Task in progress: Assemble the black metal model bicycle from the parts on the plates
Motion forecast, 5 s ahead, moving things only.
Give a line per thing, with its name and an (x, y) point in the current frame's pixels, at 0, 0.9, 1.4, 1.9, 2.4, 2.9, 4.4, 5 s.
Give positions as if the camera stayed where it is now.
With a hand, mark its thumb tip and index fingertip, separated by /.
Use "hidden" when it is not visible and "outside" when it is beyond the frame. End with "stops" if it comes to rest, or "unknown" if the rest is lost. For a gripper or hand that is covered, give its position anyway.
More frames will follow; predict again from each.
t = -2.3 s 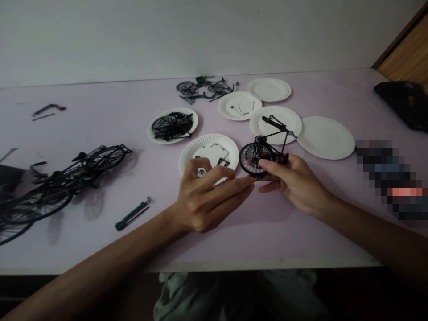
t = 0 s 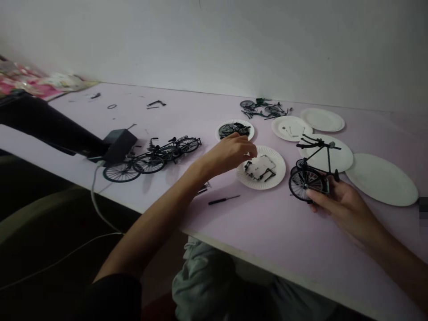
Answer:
partly assembled black model bicycle: (312, 170) (310, 170) (309, 173) (307, 177) (305, 177) (305, 177) (303, 180) (301, 180)
thin silver metal rod: hidden hidden hidden hidden hidden (275, 186) (287, 190) (289, 195)
left hand: (254, 156)/(256, 158) (266, 157)/(266, 158) (262, 155)/(270, 157) (302, 191)/(300, 192) (298, 193)/(297, 194) (298, 192)/(298, 192) (297, 196)/(299, 197) (300, 202)/(300, 201)
right hand: (306, 190)/(307, 181) (301, 190)/(309, 172) (302, 192)/(308, 172) (295, 199)/(302, 177) (294, 199)/(301, 178) (296, 198)/(301, 183) (298, 202)/(299, 179) (298, 205)/(298, 179)

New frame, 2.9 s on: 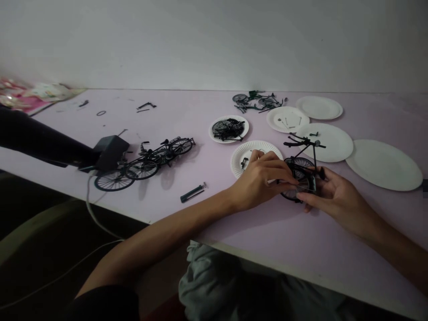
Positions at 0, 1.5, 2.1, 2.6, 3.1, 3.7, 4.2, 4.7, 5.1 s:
partly assembled black model bicycle: (304, 170) (302, 173) (300, 174) (296, 174) (296, 176) (295, 175) (292, 176) (295, 176) (297, 177)
thin silver metal rod: (273, 182) (286, 185) (288, 190) (304, 194) (302, 194) (301, 192) (298, 192) (301, 193) hidden
left hand: (297, 187)/(297, 186) (297, 191)/(299, 191) (300, 196)/(300, 195) (300, 200)/(296, 192) (302, 202)/(296, 194) (294, 188)/(293, 194) (296, 192)/(292, 191) (299, 197)/(298, 192) (304, 196)/(302, 195)
right hand: (295, 193)/(301, 176) (298, 196)/(298, 172) (298, 199)/(297, 172) (296, 199)/(295, 171) (296, 200)/(295, 171) (296, 200)/(294, 174) (296, 201)/(296, 171) (299, 198)/(298, 167) (301, 199)/(298, 167)

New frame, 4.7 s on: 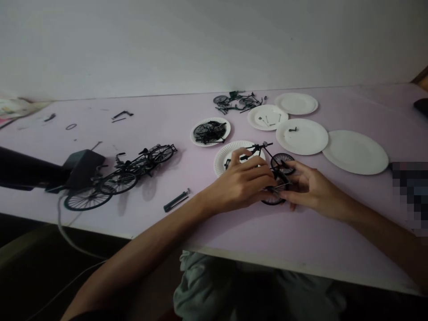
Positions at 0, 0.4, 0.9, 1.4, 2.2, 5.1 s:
partly assembled black model bicycle: (274, 171) (275, 172) (277, 172) (274, 165) (279, 166) (245, 205)
left hand: (278, 191)/(277, 186) (282, 190)/(281, 189) (276, 190)/(282, 192) (270, 182)/(287, 187) (275, 196)/(290, 191) unknown
right hand: (278, 193)/(278, 162) (280, 193)/(279, 163) (279, 193)/(278, 166) (279, 188)/(280, 162) (281, 196)/(293, 170) (246, 165)/(242, 165)

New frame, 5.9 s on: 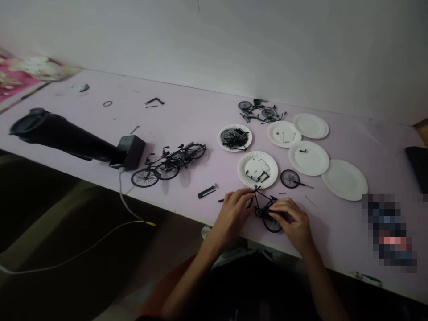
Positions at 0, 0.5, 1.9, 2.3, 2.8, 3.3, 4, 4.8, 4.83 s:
left hand: (252, 207)/(255, 197) (262, 223)/(266, 222) (257, 213)/(254, 202) (258, 214)/(264, 213) (259, 218)/(265, 219) (259, 217)/(264, 218) stops
right hand: (271, 212)/(271, 212) (269, 216)/(269, 214) (283, 221)/(281, 218) (283, 220)/(280, 219) (270, 178)/(265, 177) (271, 167)/(266, 164) (265, 170)/(261, 165) (266, 177)/(262, 179) (267, 178)/(263, 179)

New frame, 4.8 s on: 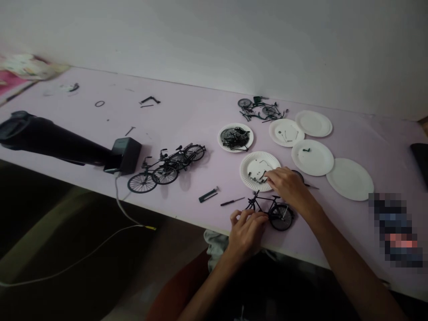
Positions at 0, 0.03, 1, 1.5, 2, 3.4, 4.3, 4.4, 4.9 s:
partly assembled black model bicycle: (270, 210) (270, 210) (272, 203) (272, 203) (273, 201) (269, 203) stops
small black screwdriver: (311, 186) (311, 186) (311, 186) (311, 186) (311, 186) (311, 186) (293, 220) (279, 221) (278, 222)
left hand: (263, 219)/(266, 219) (264, 219)/(267, 219) (269, 210)/(269, 207) (269, 211)/(270, 208) (268, 211)/(270, 209) (260, 214)/(266, 213) stops
right hand: (270, 178)/(266, 180) (271, 179)/(267, 180) (274, 211)/(275, 207) (275, 211)/(274, 209) (279, 227)/(270, 217) (291, 196)/(285, 193) (293, 219)/(291, 214) (286, 227)/(286, 224) (282, 227)/(284, 226)

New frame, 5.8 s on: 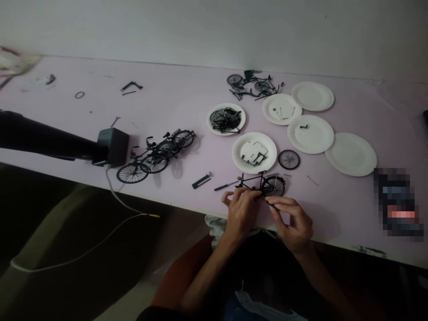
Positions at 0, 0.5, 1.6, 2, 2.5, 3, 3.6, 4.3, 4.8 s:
right hand: (272, 210)/(275, 208) (270, 212)/(265, 207) (263, 210)/(264, 205) (265, 213)/(262, 205) (266, 210)/(264, 199) (263, 209)/(261, 203) (269, 209)/(269, 196) (260, 208)/(260, 204) (280, 210)/(269, 210)

